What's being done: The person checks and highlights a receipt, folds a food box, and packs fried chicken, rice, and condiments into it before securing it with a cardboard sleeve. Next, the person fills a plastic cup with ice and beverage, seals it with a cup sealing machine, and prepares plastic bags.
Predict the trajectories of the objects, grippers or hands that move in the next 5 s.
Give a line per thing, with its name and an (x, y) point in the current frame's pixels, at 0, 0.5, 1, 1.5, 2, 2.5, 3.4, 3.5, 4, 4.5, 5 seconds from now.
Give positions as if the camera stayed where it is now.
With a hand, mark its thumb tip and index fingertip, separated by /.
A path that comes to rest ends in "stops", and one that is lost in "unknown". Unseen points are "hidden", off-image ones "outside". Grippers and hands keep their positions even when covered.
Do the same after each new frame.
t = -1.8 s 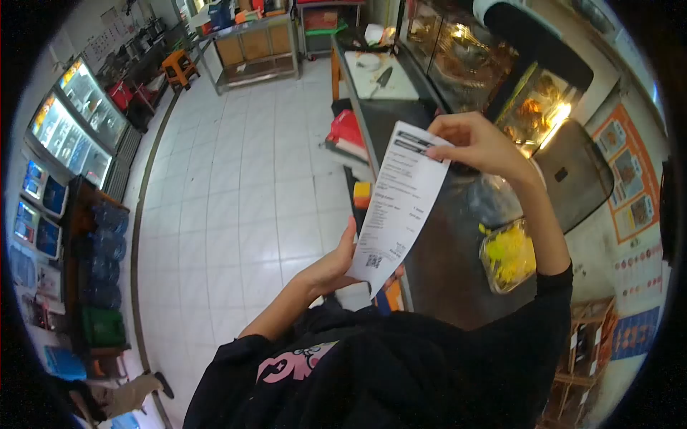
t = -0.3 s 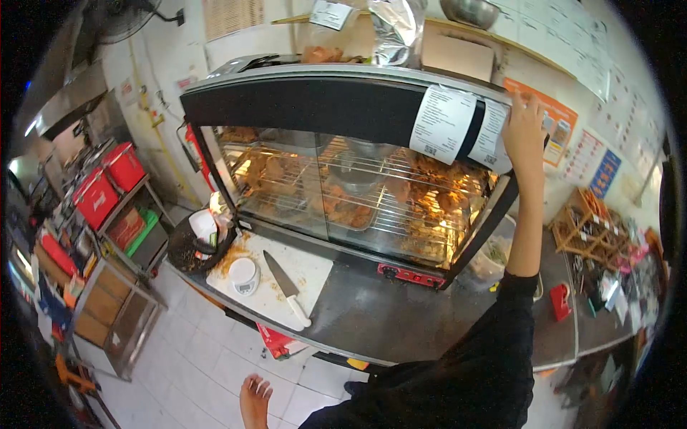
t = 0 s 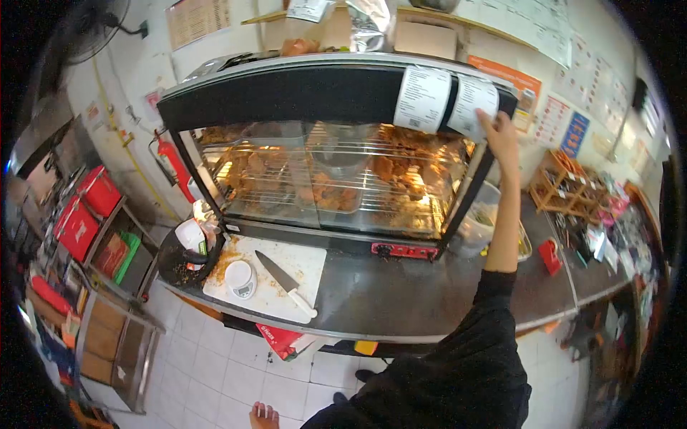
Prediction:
white printed receipt: (472, 107) (406, 392) (519, 389) (529, 298) (609, 274) (595, 274) stops
pink highlighter: hidden hidden hidden hidden (621, 256) (621, 256) (621, 252) (618, 252) (597, 267) stops
left hand: (251, 407)/(257, 399) (406, 391)/(412, 375) (522, 351)/(525, 352) (519, 272)/(516, 273) (613, 263)/(612, 265) (589, 267)/(585, 265) (598, 289)/(597, 283) (599, 280)/(596, 275) (597, 278)/(591, 271) stops
right hand: (480, 112)/(486, 116) (419, 402)/(421, 393) (524, 406)/(522, 406) (538, 411)/(532, 411) (582, 355)/(580, 349) (615, 298)/(615, 299) (619, 252)/(620, 251) (618, 252)/(618, 252) (595, 271)/(594, 269) stops

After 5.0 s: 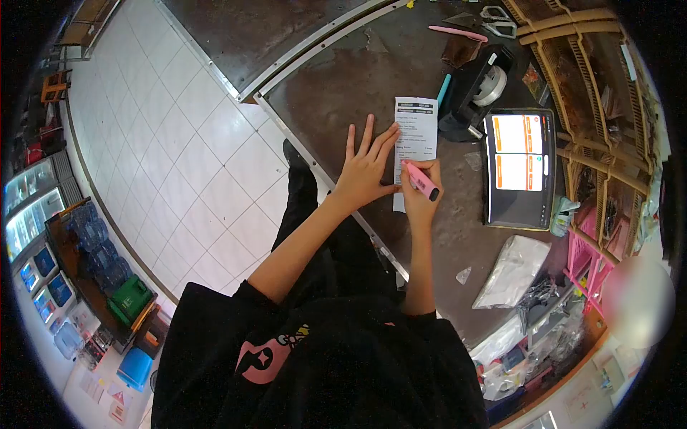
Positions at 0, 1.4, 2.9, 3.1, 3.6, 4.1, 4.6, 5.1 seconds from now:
white printed receipt: (414, 150) (414, 151) (393, 120) (226, 4) (90, 16) hidden hidden hidden
pink highlighter: (421, 181) (422, 191) (440, 177) (440, 177) hidden hidden hidden hidden
left hand: (401, 188)/(397, 131) (399, 187)/(397, 132) (198, 105)/(216, 98) (134, 50)/(163, 43) unknown
right hand: (406, 166)/(414, 165) (406, 169)/(412, 173) (367, 137)/(386, 125) (186, 44)/(205, 27) unknown

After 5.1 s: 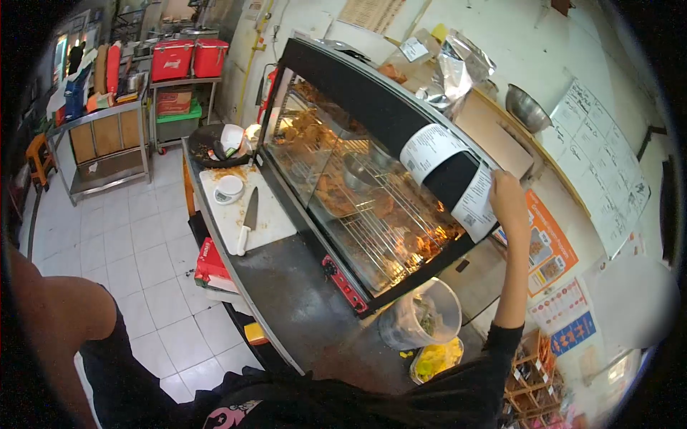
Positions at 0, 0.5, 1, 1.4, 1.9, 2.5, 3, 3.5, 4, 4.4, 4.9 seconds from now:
blue and white cardboard food box: hidden hidden hidden hidden hidden hidden (104, 62) (117, 66) (104, 43) (101, 64) (109, 70)
right hand: (496, 178)/(495, 172) (492, 170)/(494, 170) (411, 230)/(412, 198) (239, 310)/(230, 295) (143, 268)/(140, 266) (104, 162)/(104, 162) (103, 86)/(104, 83) (119, 69)/(124, 66) (110, 43)/(112, 40) (113, 60)/(120, 59) (100, 88)/(105, 89)

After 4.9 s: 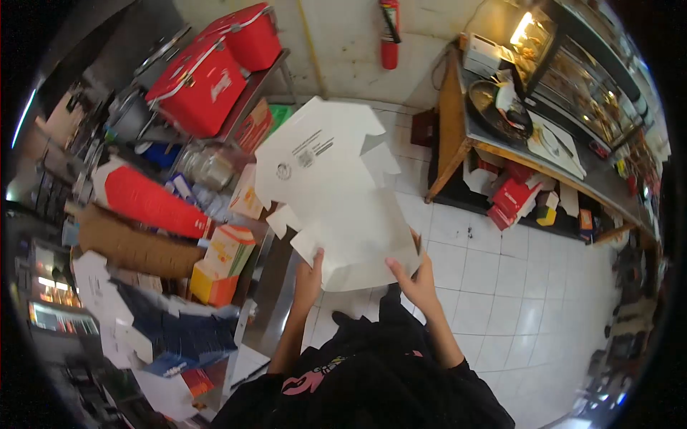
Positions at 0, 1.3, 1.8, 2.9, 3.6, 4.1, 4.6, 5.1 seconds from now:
blue and white cardboard food box: (333, 198) (585, 178) (616, 184) (608, 171) (592, 162) (598, 158) stops
left hand: (319, 251)/(314, 242) (586, 190)/(584, 194) (612, 177)/(610, 179) (622, 177)/(620, 172) (619, 178)/(617, 170) (579, 196)/(576, 203) (556, 201)/(554, 204) (560, 210)/(558, 211)
right hand: (402, 252)/(403, 230) (588, 216)/(601, 210) (619, 202)/(630, 196) (619, 176)/(618, 178) (610, 174)/(607, 174) (609, 170)/(612, 167) (567, 241)/(565, 244) (570, 236)/(569, 240)

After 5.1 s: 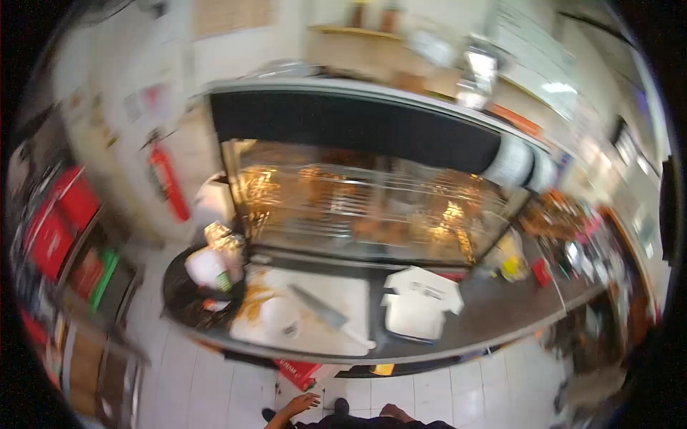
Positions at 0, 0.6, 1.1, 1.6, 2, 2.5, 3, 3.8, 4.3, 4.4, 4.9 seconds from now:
red cooler with hinged lid: (73, 198) (73, 198) (73, 198) (73, 198) (74, 192) (74, 192) (67, 183) (62, 214) (65, 182) (67, 181) (75, 201)
left hand: (313, 400)/(317, 398) outside (131, 388)/(135, 388) (59, 262)/(62, 263) (53, 210)/(55, 210) (53, 190)/(54, 189) (47, 177)/(45, 176) (44, 196)/(41, 198) (50, 165)/(47, 161) (51, 168)/(47, 165) (60, 232)/(58, 234)
right hand: (377, 412)/(379, 414) (225, 381)/(231, 382) (112, 314)/(108, 311) (59, 214)/(59, 214) (76, 162)/(79, 164) (75, 165)/(79, 167) (54, 147)/(53, 151) (65, 208)/(60, 205) (68, 157)/(70, 159) (64, 156)/(66, 154) (56, 176)/(55, 174)

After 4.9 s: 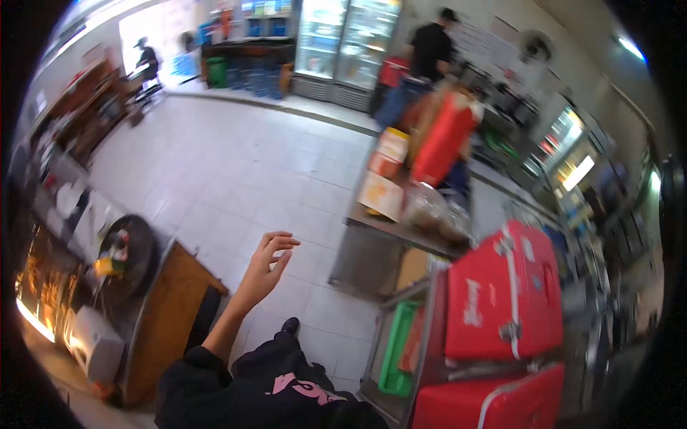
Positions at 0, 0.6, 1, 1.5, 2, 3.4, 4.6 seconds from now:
paper-wrapped rice portion: hidden hidden (210, 91) (110, 140) (78, 174) hidden hidden
clear plastic glove: hidden hidden (92, 279) (92, 279) (105, 293) (112, 194) (86, 189)
left hand: (293, 255)/(300, 247) (138, 200)/(141, 195) (124, 181)/(124, 181) (110, 212)/(110, 213) (100, 296)/(103, 311) (117, 168)/(116, 173) (86, 171)/(86, 176)
right hand: (518, 403)/(538, 400) (287, 142)/(307, 133) (204, 88)/(214, 80) (109, 139)/(106, 136) (79, 176)/(72, 175) (94, 192)/(94, 200) (84, 167)/(80, 169)

